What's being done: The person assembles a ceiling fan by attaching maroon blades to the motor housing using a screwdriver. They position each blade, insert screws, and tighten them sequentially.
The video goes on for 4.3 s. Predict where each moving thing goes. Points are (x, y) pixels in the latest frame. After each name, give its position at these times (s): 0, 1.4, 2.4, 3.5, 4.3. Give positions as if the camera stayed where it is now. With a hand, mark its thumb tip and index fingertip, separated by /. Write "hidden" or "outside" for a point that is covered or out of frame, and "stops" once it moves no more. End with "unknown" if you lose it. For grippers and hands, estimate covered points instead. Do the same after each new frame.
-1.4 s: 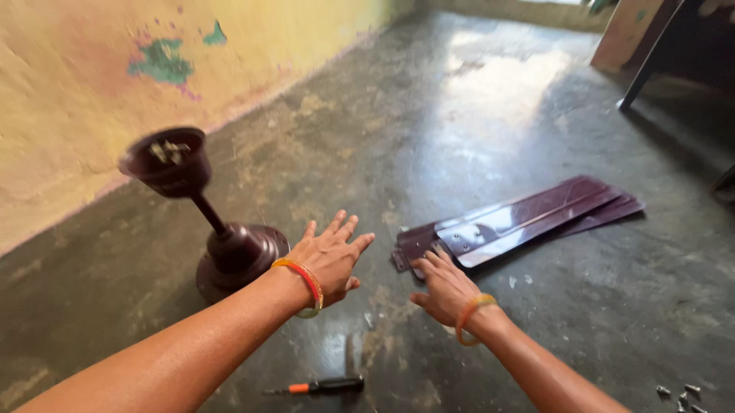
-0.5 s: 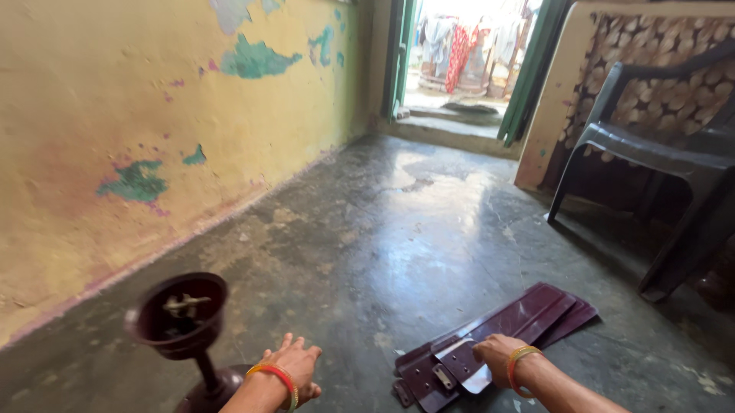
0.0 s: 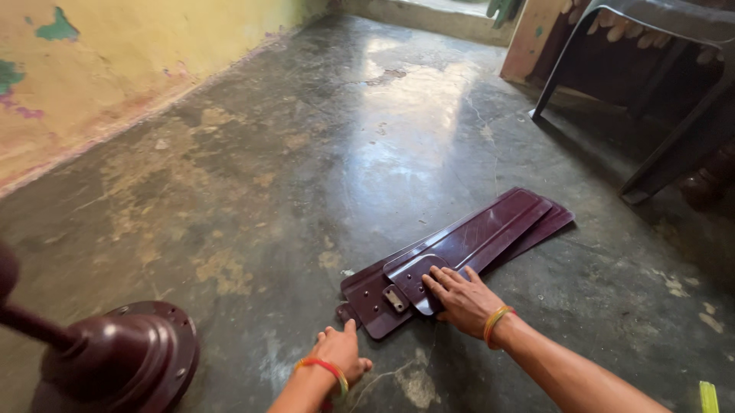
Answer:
maroon fan blade: (471, 245) (368, 350) outside outside outside
maroon fan motor housing with downrod: (113, 358) (113, 358) (117, 353) (117, 360) (127, 361)
left hand: (368, 364)/(346, 321) (172, 264)/(187, 289) (98, 393)/(60, 355) outside outside
right hand: (442, 315)/(424, 275) (315, 240)/(310, 236) (266, 408)/(281, 379) (275, 390)/(289, 370) (288, 383)/(301, 363)

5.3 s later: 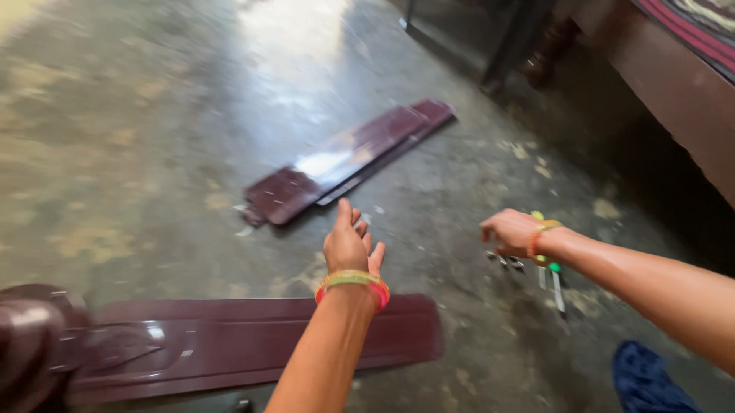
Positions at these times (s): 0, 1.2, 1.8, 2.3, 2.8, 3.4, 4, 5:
maroon fan blade: (253, 344) (253, 344) (253, 344) (253, 344) (253, 344) (287, 337) (263, 348) (288, 345)
small metal screw: hidden hidden hidden (167, 250) (58, 372) hidden hidden hidden
left hand: (341, 204)/(357, 213) (452, 203)/(467, 218) (343, 150)/(364, 184) outside/(87, 214) outside/(21, 392) (88, 369)/(111, 363) (74, 377)/(102, 367) (97, 377)/(117, 365)
right hand: (495, 253)/(487, 241) (461, 246)/(467, 243) (393, 200)/(389, 194) (185, 241)/(166, 235) (77, 369)/(65, 361) (38, 347)/(22, 342) (42, 351)/(35, 347) (59, 349)/(49, 351)

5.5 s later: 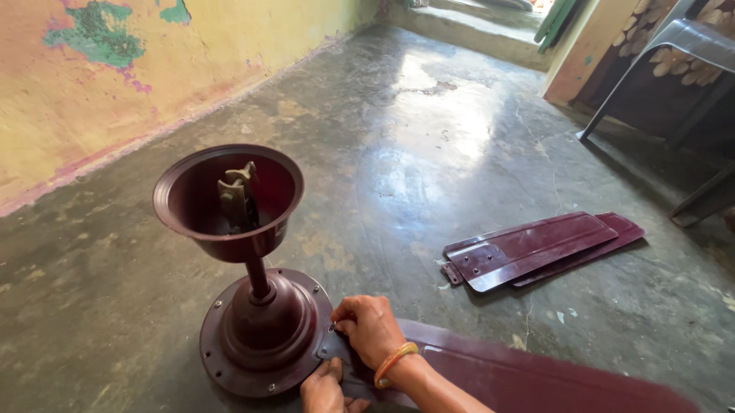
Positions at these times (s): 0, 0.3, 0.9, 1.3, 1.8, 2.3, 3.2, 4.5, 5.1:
maroon fan blade: (505, 376) (530, 375) (502, 383) (533, 373) (514, 369) (510, 367) (489, 371) outside outside
black and orange screwdriver: outside outside outside outside outside outside outside hidden (400, 351)
left hand: (335, 357)/(346, 351) (334, 359)/(343, 350) (338, 355)/(338, 355) (336, 356)/(347, 352) (339, 354)/(348, 347) (334, 346)/(344, 345) (334, 349)/(344, 347) (380, 397)/(363, 397) outside
right hand: (340, 322)/(334, 314) (338, 322)/(331, 315) (333, 321)/(327, 321) (332, 331)/(328, 327) (329, 327)/(333, 324) (331, 321)/(330, 318) (333, 325)/(330, 321) outside/(372, 401) (419, 359)/(405, 333)

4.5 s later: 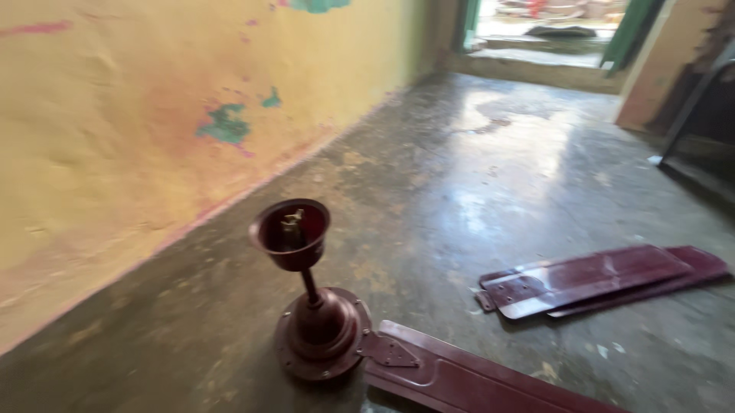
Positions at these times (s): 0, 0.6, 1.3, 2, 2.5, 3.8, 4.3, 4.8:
black and orange screwdriver: hidden (405, 356) (388, 339) (364, 323) (352, 319) (355, 327) (360, 337) (365, 336)
left hand: (395, 394)/(386, 397) (283, 365)/(278, 369) (316, 308)/(318, 291) (321, 314)/(323, 296) (323, 311)/(327, 296) (313, 299)/(301, 290) (320, 314)/(314, 293) (318, 316)/(318, 296)
right hand: outside/(398, 406) (428, 365)/(418, 343) (402, 343)/(397, 326) (393, 322)/(383, 315) (382, 317)/(371, 314) (379, 318)/(371, 314) (367, 320)/(368, 312) (373, 320)/(372, 303)

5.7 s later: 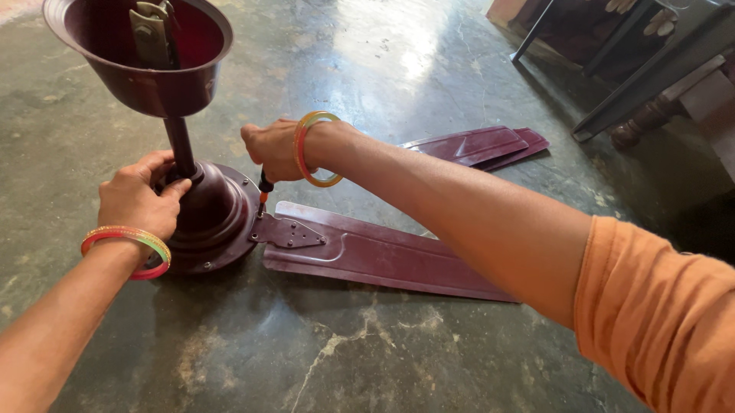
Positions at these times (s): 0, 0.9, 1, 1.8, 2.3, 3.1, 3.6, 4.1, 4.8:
right hand: (275, 175)/(269, 160) (260, 176)/(259, 153) (251, 177)/(254, 150) (267, 170)/(257, 174) (260, 179)/(262, 156) (259, 156)/(255, 151) (239, 171)/(279, 182) (244, 168)/(279, 180) (259, 167)/(253, 157)

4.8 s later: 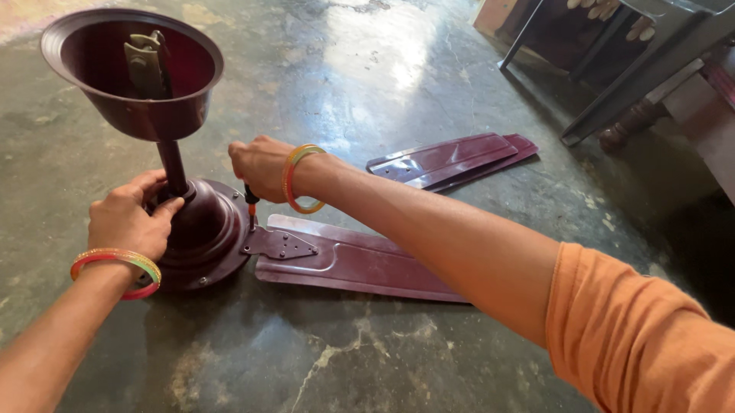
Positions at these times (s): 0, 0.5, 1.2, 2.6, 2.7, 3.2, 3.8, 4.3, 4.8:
right hand: (250, 181)/(244, 172) (233, 165)/(252, 164) (231, 184)/(276, 180) (234, 171)/(273, 176) (226, 172)/(271, 175) (268, 198)/(261, 191) (250, 192)/(280, 194) (266, 199)/(275, 192) (261, 206)/(269, 195)

